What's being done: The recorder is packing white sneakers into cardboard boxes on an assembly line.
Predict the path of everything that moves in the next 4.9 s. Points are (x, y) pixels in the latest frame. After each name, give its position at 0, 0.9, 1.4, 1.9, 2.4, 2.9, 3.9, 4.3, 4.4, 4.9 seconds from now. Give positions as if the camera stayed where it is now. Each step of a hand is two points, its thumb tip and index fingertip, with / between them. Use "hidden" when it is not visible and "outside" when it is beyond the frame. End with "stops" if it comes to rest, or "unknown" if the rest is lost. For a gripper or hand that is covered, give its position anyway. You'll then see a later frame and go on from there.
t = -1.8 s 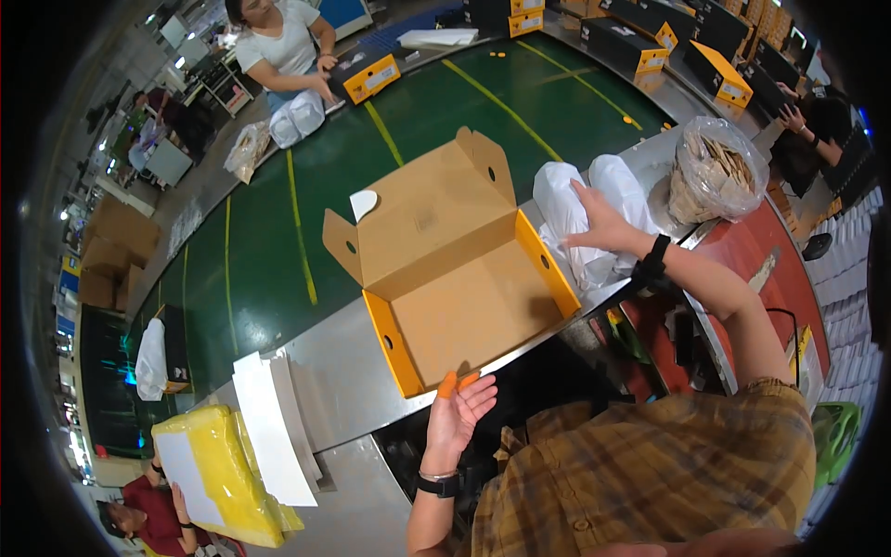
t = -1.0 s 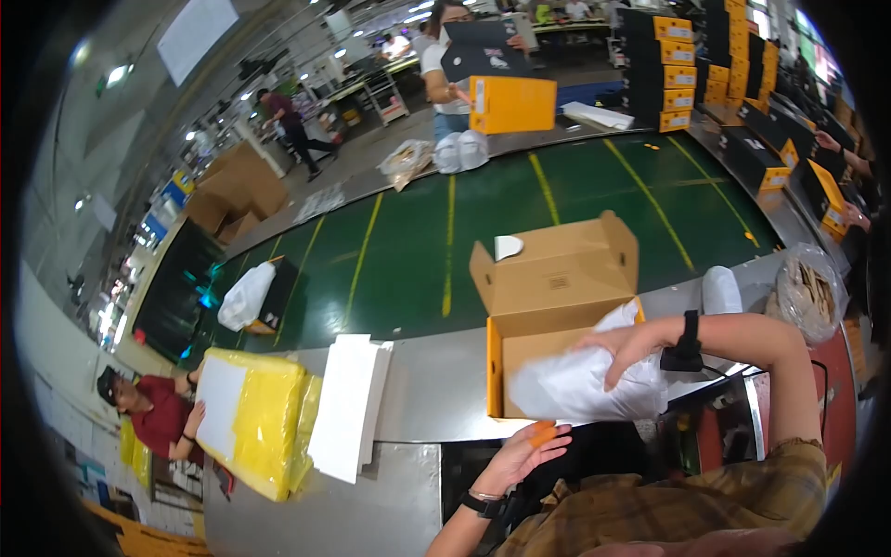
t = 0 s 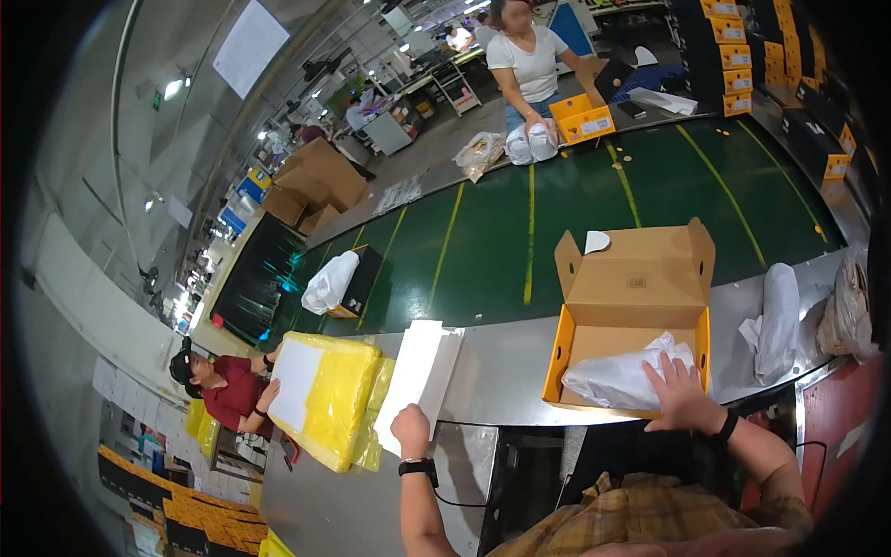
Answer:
sneaker wrapped in white tissue: (629, 379) (670, 370) (660, 384) stops
sneaker wrapped in white tissue: (775, 323) (775, 323) (775, 323) (775, 323) (775, 323) (775, 321) (634, 334) (636, 336) (634, 337) (621, 341)
white paper divider sheet: (411, 383) (655, 343) (659, 343) (661, 345) (653, 349) (661, 341) (631, 367) stops
left hand: (420, 408)/(415, 414) (617, 366)/(623, 356) (617, 369)/(625, 363) (613, 370)/(619, 367) (621, 368)/(623, 355) (646, 353)/(648, 332) (597, 371)/(620, 314) (590, 374)/(616, 321) (588, 373)/(617, 320) (574, 378)/(598, 334)
right hand: (650, 429)/(651, 368) (642, 400)/(621, 382) (777, 344)/(789, 305) (705, 348)/(696, 315) (689, 343)/(678, 322) (776, 323)/(790, 304) (640, 407)/(637, 370) (641, 406)/(652, 366) (652, 394)/(669, 361) (824, 287)/(823, 276)

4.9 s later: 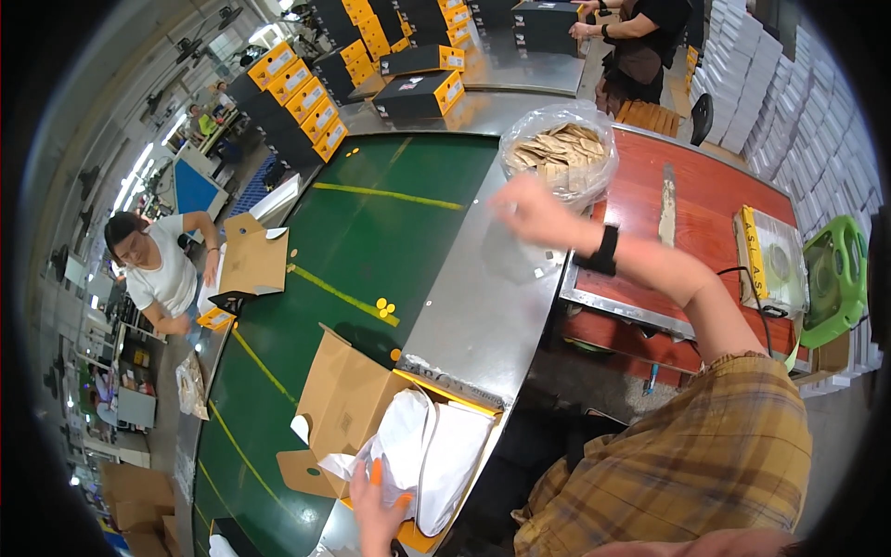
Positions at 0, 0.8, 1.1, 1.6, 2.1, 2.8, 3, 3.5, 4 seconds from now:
black and orange shoe box: (383, 434) (382, 431) (386, 430) (361, 454) (390, 465) (437, 466) (426, 486) (432, 469) (433, 472)
small brown desiccant packet: hidden (415, 372) (403, 475) (403, 475) (403, 475) hidden hidden hidden hidden
left hand: (407, 503)/(378, 464) (397, 502)/(363, 499) (394, 506)/(360, 506) (344, 529)/(311, 530) (375, 535)/(370, 534) (395, 551)/(374, 537) (351, 531)/(344, 509) (411, 518)/(378, 512) (409, 556)/(408, 552)
right hand: (503, 214)/(493, 208) (400, 324)/(400, 323) (366, 314)/(377, 330) (384, 368)/(353, 341) (409, 382)/(386, 354) (487, 309)/(467, 300) (421, 397)/(392, 389) (463, 421)/(424, 393) (438, 339)/(402, 354)

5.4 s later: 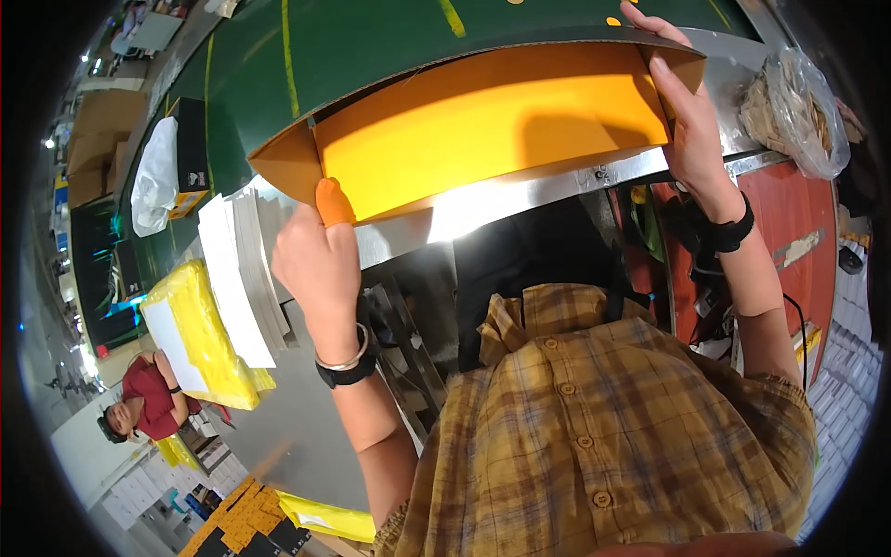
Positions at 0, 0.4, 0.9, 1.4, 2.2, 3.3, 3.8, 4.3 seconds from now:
black and orange shoe box: (487, 125) (488, 131) (460, 127) outside hidden hidden hidden hidden
left hand: (327, 192)/(318, 203) (254, 209)/(288, 165) (312, 226)/(328, 194) (351, 201)/(355, 183) (427, 181)/(399, 159) stops
right hand: (660, 58)/(641, 16) (660, 118)/(641, 85) (566, 149)/(495, 74) unknown

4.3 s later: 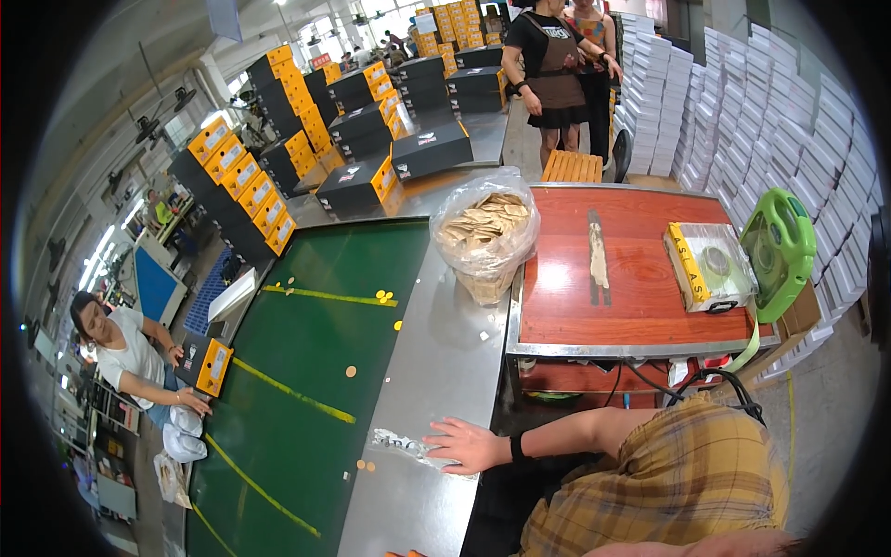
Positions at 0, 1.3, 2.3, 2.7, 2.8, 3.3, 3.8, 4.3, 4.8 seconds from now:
left hand: (414, 552)/(392, 555) (414, 553)/(392, 556) (413, 553)/(392, 556) (412, 554)/(391, 556) (412, 552)/(391, 554) (418, 535)/(394, 539) (417, 540)/(405, 546) stops

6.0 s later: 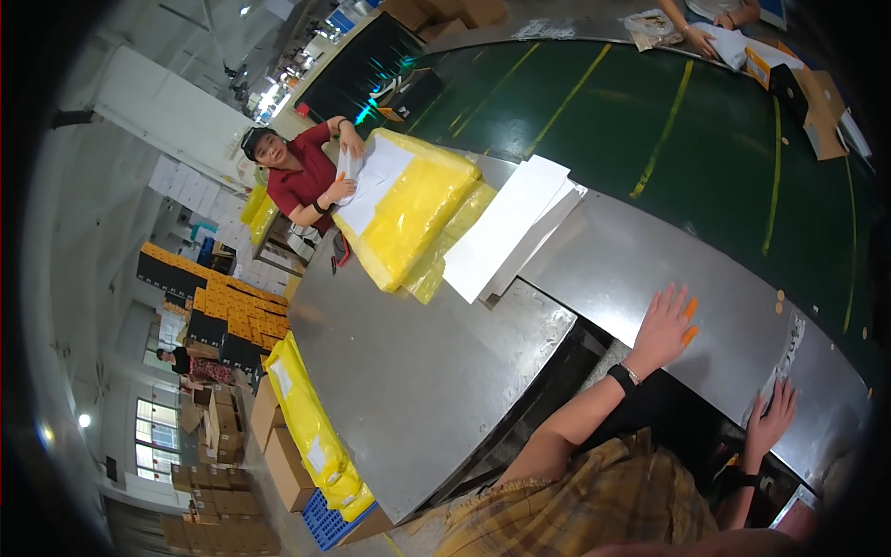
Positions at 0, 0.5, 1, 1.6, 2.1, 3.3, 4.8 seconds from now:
left hand: (693, 329)/(682, 315) (693, 327)/(683, 317) (692, 326)/(680, 314) (755, 384)/(776, 356) (797, 502)/(808, 486) (675, 318)/(670, 287) (682, 324)/(678, 295)

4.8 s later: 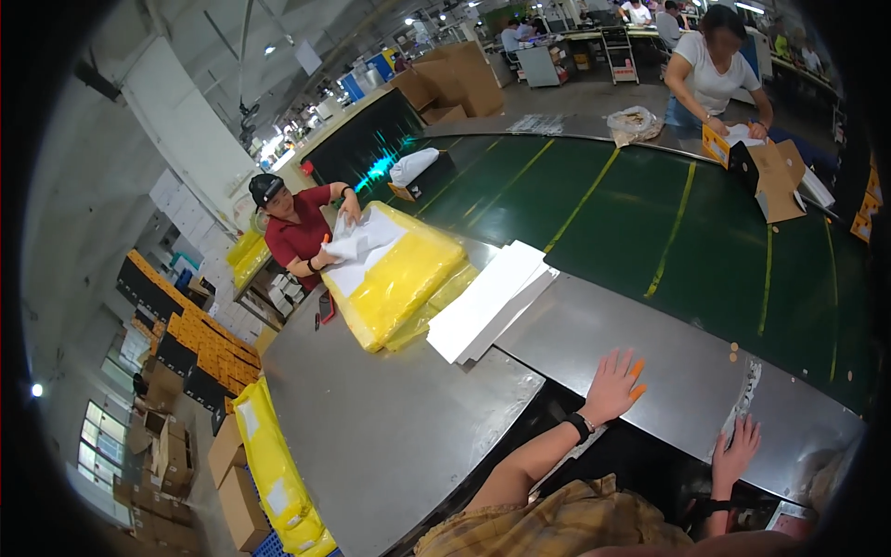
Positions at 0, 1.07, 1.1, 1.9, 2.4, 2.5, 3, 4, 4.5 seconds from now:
left hand: (642, 386)/(638, 361) (641, 385)/(636, 363) (642, 386)/(637, 364) (642, 389)/(634, 370) (642, 389)/(638, 365) (642, 390)/(638, 365) (641, 391)/(630, 378) (642, 389)/(637, 365) (640, 390)/(637, 364)

